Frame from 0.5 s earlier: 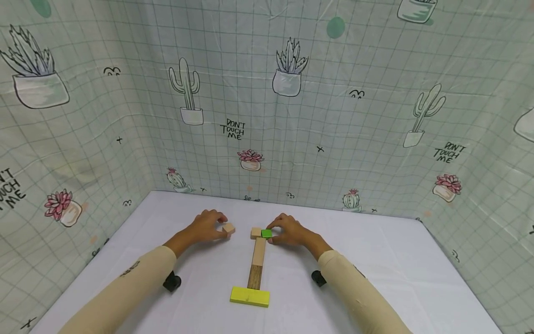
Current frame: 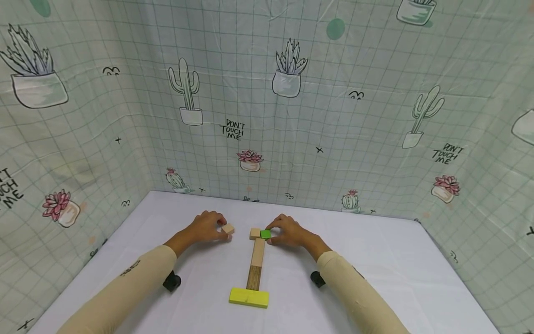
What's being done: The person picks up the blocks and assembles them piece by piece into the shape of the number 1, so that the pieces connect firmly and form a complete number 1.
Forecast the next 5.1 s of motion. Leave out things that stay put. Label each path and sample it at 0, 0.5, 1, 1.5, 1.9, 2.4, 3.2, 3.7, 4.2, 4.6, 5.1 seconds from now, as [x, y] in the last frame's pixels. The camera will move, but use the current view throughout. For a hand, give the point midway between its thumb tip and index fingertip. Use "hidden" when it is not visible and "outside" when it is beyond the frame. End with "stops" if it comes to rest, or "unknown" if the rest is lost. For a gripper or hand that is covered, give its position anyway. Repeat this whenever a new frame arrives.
small plain wooden cube: [228, 229] [228, 229] [228, 228] [228, 229] [228, 229] [230, 229] [232, 229] [234, 229] [237, 230] [237, 231] [241, 233]
left hand: [231, 230] [230, 231] [229, 231] [228, 231] [229, 231] [231, 231] [233, 230] [235, 231] [238, 233] stops

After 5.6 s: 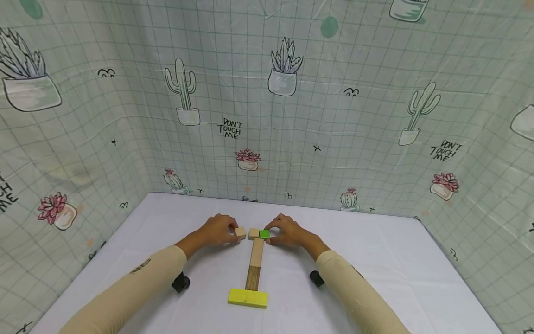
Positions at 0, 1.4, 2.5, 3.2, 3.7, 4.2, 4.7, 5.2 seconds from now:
right hand: [268, 235] [268, 235] [267, 235] [268, 235] [268, 234] [270, 231] [274, 227] [279, 226]

